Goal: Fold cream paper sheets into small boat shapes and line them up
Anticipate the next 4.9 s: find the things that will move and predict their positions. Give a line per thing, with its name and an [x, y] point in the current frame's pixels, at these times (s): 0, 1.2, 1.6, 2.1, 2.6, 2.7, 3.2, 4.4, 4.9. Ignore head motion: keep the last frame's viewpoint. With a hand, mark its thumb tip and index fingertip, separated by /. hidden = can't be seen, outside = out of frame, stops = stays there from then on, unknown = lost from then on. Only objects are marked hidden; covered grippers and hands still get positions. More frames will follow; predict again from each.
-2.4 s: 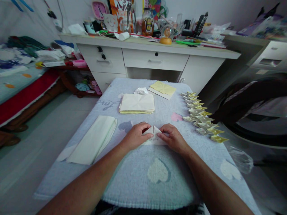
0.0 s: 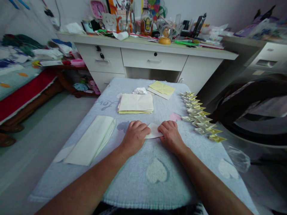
left hand: [144, 134]/[149, 136] [145, 134]/[143, 136] [145, 134]/[142, 136] [144, 134]/[141, 136] [143, 134]/[141, 135] [142, 134]/[141, 135] [142, 134]/[148, 128] [146, 137]/[156, 137] [146, 139]/[151, 138]
right hand: [163, 135]/[159, 133] [163, 130]/[164, 130] [163, 129]/[166, 131] [163, 129]/[166, 131] [163, 129]/[166, 131] [163, 129]/[166, 131] [163, 129]/[166, 131] [158, 131]/[157, 132] [151, 133]/[157, 131]

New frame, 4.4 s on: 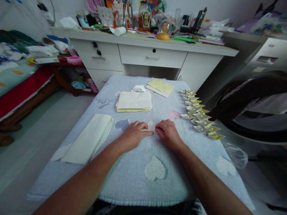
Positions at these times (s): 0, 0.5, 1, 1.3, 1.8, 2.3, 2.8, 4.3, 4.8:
left hand: [145, 135]/[154, 135] [145, 137]/[150, 136] [140, 141]/[141, 142] [138, 142]/[139, 143] [137, 143]/[138, 142] [137, 139]/[138, 141] [152, 129]/[152, 115] [144, 137]/[150, 126] [146, 133]/[144, 134]
right hand: [157, 129]/[156, 130] [150, 131]/[156, 129] [156, 130]/[158, 122] [164, 128]/[165, 119] [163, 126]/[165, 125] [162, 128]/[163, 127] [164, 125]/[164, 124] [156, 136]/[153, 128] [156, 132]/[155, 131]

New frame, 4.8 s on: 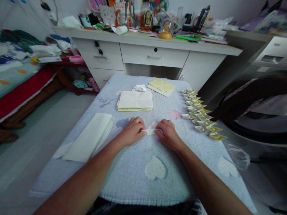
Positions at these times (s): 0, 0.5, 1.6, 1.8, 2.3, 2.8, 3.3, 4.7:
left hand: [146, 133]/[145, 134] [146, 131]/[143, 134] [145, 131]/[143, 132] [145, 131]/[143, 131] [144, 131]/[143, 129] [145, 131]/[143, 127] [143, 132]/[142, 127] [141, 133]/[141, 127]
right hand: [156, 131]/[155, 130] [156, 130]/[156, 130] [155, 130]/[156, 128] [155, 130]/[154, 129] [148, 131]/[152, 130] [147, 132]/[151, 129] [152, 131]/[154, 128] [165, 130]/[166, 123]

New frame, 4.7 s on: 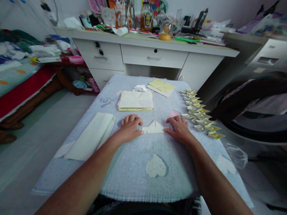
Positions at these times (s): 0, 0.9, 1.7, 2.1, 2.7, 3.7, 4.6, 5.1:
folded cream paper sheet: [153, 128] [158, 129] [157, 121] [159, 121] [158, 123] [156, 128] [157, 135] [156, 132]
left hand: [141, 132]/[141, 126] [155, 135]/[158, 129] [153, 125]/[155, 123] [154, 126]/[156, 124] [156, 130]/[154, 114] [152, 119]/[156, 120] [156, 125]/[157, 125] [151, 121]/[151, 124]
right hand: [165, 129]/[166, 123] [161, 133]/[160, 127] [160, 125]/[164, 123] [158, 124]/[161, 117] [159, 128]/[161, 117] [159, 130]/[155, 125] [156, 130]/[156, 128] [161, 128]/[157, 128]

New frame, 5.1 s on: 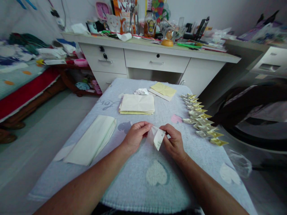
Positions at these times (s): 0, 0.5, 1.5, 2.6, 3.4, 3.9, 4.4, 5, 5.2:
folded cream paper sheet: [157, 137] [155, 136] [155, 131] [154, 128] [153, 132] [152, 131] [152, 132] [154, 130] [154, 129]
left hand: [153, 125]/[153, 129] [152, 124]/[152, 127] [156, 129]/[154, 124] [154, 130]/[150, 124] [155, 133]/[155, 129] [156, 133]/[156, 128] [156, 133]/[155, 128] [152, 135]/[158, 133] [153, 135]/[159, 133]

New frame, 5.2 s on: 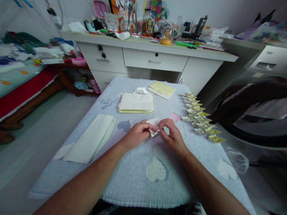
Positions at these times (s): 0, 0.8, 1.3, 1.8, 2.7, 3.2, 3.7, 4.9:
folded cream paper sheet: [153, 127] [156, 132] [156, 132] [157, 134] [154, 130] [153, 130] [153, 130] [151, 133]
left hand: [152, 133]/[157, 131] [154, 132]/[156, 132] [155, 133]/[156, 133] [156, 136]/[157, 135] [154, 130]/[154, 131] [153, 129]/[153, 130] [152, 129]/[153, 128] [152, 127]/[151, 129]
right hand: [160, 130]/[159, 131] [159, 130]/[159, 129] [159, 130]/[159, 131] [159, 131]/[158, 131] [159, 131]/[158, 129] [157, 132]/[154, 133] [157, 132]/[152, 133] [157, 133]/[156, 134]

